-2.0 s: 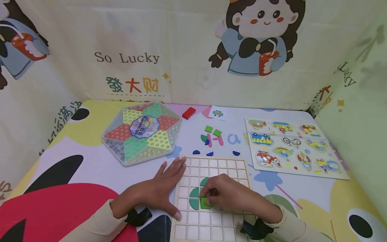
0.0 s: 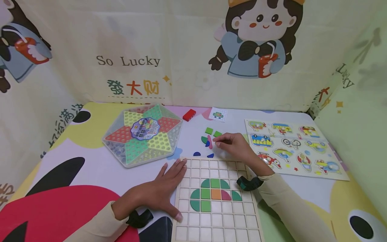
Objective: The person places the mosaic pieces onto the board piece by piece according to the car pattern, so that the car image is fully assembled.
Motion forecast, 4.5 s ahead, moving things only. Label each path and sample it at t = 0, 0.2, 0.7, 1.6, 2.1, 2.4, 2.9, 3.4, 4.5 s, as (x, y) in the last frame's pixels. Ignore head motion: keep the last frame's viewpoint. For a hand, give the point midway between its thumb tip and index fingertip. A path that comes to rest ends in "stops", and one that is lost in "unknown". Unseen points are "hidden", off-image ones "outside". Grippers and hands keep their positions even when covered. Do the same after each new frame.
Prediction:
light green square tile: (217, 134) (217, 134) (216, 134) (216, 134) (216, 136) (214, 139) (206, 149) (198, 163) (208, 189)
right hand: (215, 143) (217, 137) (217, 132) (216, 134) (217, 134) (213, 137) (205, 149) (195, 163) (206, 189)

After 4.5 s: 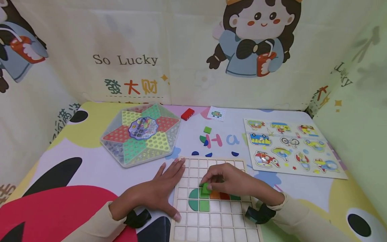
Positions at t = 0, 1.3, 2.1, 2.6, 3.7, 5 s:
light green square tile: (206, 189) (214, 206) stops
right hand: (204, 189) (212, 207) (212, 204) (215, 178) (208, 145) (206, 128)

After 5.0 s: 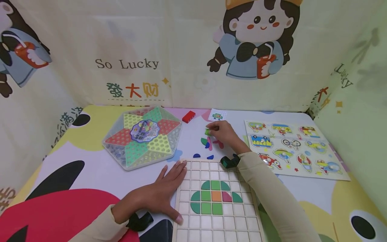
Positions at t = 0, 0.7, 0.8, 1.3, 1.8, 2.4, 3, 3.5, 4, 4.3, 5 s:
light green square tile: (208, 132) (208, 132) (208, 132) (210, 131) (211, 134) (210, 143) (215, 161) (217, 176) (222, 196) (226, 204) (228, 208)
right hand: (207, 130) (207, 132) (206, 132) (209, 131) (210, 133) (209, 143) (214, 160) (217, 176) (221, 196) (224, 205) (225, 209)

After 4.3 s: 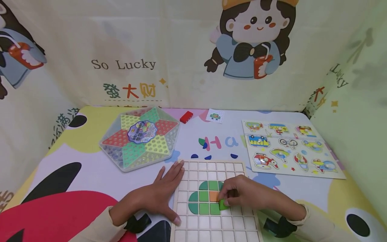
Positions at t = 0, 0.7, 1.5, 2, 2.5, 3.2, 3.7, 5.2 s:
dark green quarter-circle tile: (201, 142) (201, 142) (201, 142) (201, 142) (201, 142) (201, 141) (202, 139) (224, 161)
right hand: (222, 205) (223, 209) (212, 174) (207, 152) (203, 142) (200, 141) (202, 141) (219, 165)

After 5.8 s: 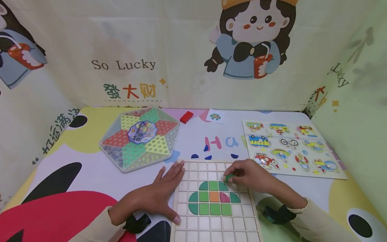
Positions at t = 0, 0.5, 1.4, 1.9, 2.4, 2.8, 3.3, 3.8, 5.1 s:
dark green quarter-circle tile: (229, 177) (234, 196) (236, 209) stops
dark blue semicircle tile: (235, 156) (235, 156) (235, 156) (235, 156) (235, 156) (235, 156) (234, 156) (233, 156) (224, 179)
right hand: (228, 182) (232, 198) (234, 210) (226, 199) (229, 180) (234, 162) (234, 153) (233, 157) (223, 182)

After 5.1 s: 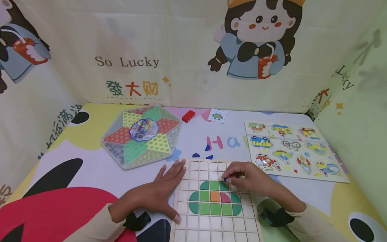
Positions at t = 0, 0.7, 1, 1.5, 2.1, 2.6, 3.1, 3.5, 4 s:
dark blue semicircle tile: (226, 179) (223, 202) (225, 214) (225, 223) (226, 224) (228, 226) stops
right hand: (224, 182) (222, 205) (224, 217) (224, 227) (224, 227) (224, 227) (219, 200) (214, 177) (212, 160)

